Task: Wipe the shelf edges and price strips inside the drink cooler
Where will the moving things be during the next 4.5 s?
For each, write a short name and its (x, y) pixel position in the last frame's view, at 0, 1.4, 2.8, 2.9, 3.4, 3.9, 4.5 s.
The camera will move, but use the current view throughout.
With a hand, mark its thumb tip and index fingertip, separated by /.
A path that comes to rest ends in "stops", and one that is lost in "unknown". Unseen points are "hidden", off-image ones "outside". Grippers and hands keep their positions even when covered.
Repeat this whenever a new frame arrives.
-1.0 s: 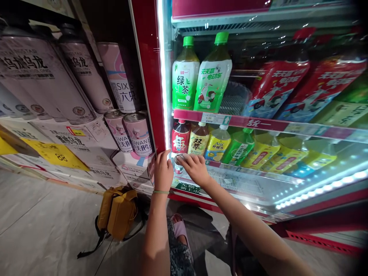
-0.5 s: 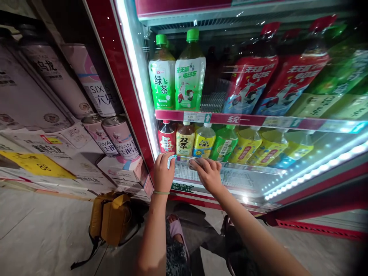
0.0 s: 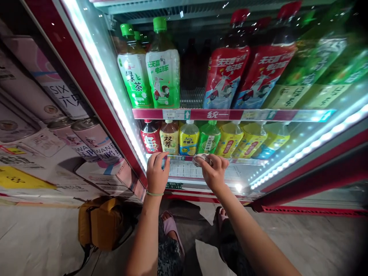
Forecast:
small folded white wipe: (200, 159) (235, 161) (261, 163) (262, 162) (288, 164) (299, 160) (284, 161)
left hand: (168, 158)/(169, 153) (212, 160)/(215, 154) (240, 159)/(244, 154) (243, 160)/(247, 155) (250, 163)/(254, 158) stops
right hand: (199, 160)/(194, 159) (237, 160)/(232, 159) (264, 163)/(266, 158) (265, 163)/(267, 158) (283, 165)/(288, 157) (296, 165)/(302, 155) (290, 167)/(296, 158)

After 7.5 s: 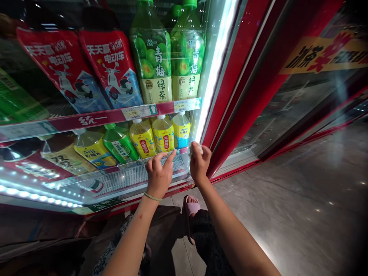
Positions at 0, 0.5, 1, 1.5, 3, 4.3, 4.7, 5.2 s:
small folded white wipe: hidden (186, 151) (197, 146) (179, 152) (154, 158) (123, 165) (116, 169) (112, 162)
left hand: (169, 163)/(174, 152) (159, 162)/(164, 153) (158, 162)/(163, 154) (153, 163)/(158, 154) (129, 165)/(133, 158) (99, 169)/(100, 165) (90, 172)/(90, 167) (85, 172)/(85, 168)

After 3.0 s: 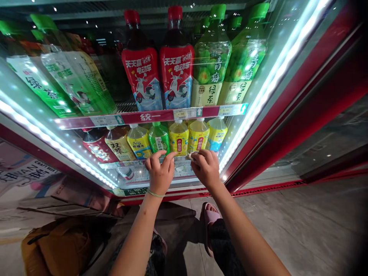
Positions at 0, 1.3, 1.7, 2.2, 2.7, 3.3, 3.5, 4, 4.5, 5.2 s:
small folded white wipe: (194, 156) (167, 159) (161, 160) (160, 154) (144, 163) (137, 165) (145, 158) (127, 166) (124, 164) (111, 170)
left hand: (170, 159)/(175, 154) (147, 159)/(149, 155) (141, 160)/(142, 155) (137, 159)/(138, 156) (127, 159)/(127, 155) (122, 161)/(123, 157) (121, 161)/(121, 157) (114, 163)/(114, 160) (107, 165)/(108, 162) (97, 168)/(97, 163)
right hand: (194, 158)/(191, 154) (171, 160)/(170, 156) (165, 162)/(162, 156) (160, 160)/(156, 153) (149, 164)/(143, 159) (144, 166)/(138, 160) (144, 164)/(139, 158) (134, 167)/(127, 162) (130, 167)/(121, 162) (119, 171)/(111, 166)

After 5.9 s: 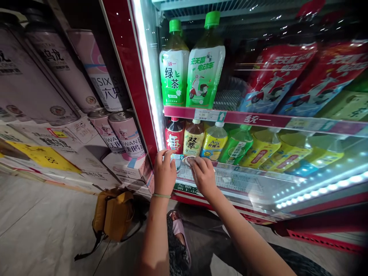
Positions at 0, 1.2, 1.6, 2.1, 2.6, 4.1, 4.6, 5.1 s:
small folded white wipe: (188, 160) (165, 156) (162, 158) (162, 162) (166, 171) (200, 170) (216, 174) (236, 173)
left hand: (172, 159)/(177, 152) (155, 163)/(159, 150) (151, 163)/(155, 151) (149, 165)/(154, 153) (152, 165)/(157, 154) (188, 163)/(190, 161) (201, 164)/(203, 162) (214, 168)/(216, 165)
right hand: (194, 165)/(188, 156) (167, 159)/(162, 152) (164, 162)/(160, 157) (166, 169)/(160, 164) (169, 172)/(164, 168) (204, 171)/(199, 169) (218, 176)/(212, 171) (240, 178)/(236, 175)

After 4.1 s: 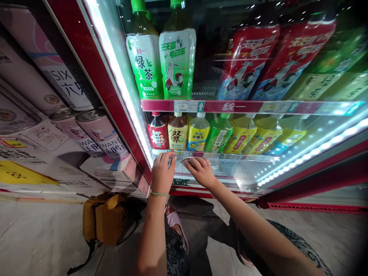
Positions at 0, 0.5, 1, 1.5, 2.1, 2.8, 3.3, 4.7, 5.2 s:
small folded white wipe: (186, 162) (202, 164) (220, 160) (231, 166) (249, 168) (279, 168) (278, 165) (288, 170) (309, 166)
left hand: (174, 157)/(175, 154) (186, 157)/(188, 154) (199, 159)/(201, 155) (217, 161)/(220, 156) (231, 163)/(234, 159) (238, 164)/(241, 162) (247, 166)/(255, 163) (258, 171)/(269, 168) (257, 172)/(268, 167)
right hand: (190, 163)/(186, 161) (204, 165)/(198, 162) (224, 164)/(219, 162) (238, 167)/(232, 168) (256, 169)/(250, 168) (278, 168)/(276, 167) (285, 168)/(281, 167) (294, 171)/(293, 169) (305, 168)/(307, 164)

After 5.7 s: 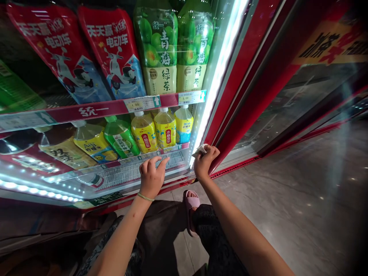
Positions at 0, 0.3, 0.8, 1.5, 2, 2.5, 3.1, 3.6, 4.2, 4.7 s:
small folded white wipe: (200, 151) (191, 149) (198, 146) (175, 155) (164, 156) (147, 169) (134, 163) (123, 175) (110, 170) (96, 179)
left hand: (162, 166)/(168, 159) (161, 166)/(168, 159) (153, 166)/(160, 159) (149, 165)/(155, 158) (137, 167)/(143, 161) (125, 171)/(131, 165) (109, 172)/(116, 167) (95, 175)/(101, 169) (85, 180)/(91, 173) (74, 185)/(79, 179)
right hand: (198, 154)/(198, 146) (191, 151)/(190, 145) (198, 149)/(200, 142) (178, 155)/(172, 153) (164, 156)/(161, 155) (148, 165)/(144, 168) (136, 162)/(131, 163) (124, 172)/(120, 175) (113, 171)/(105, 172) (100, 179)/(91, 180)

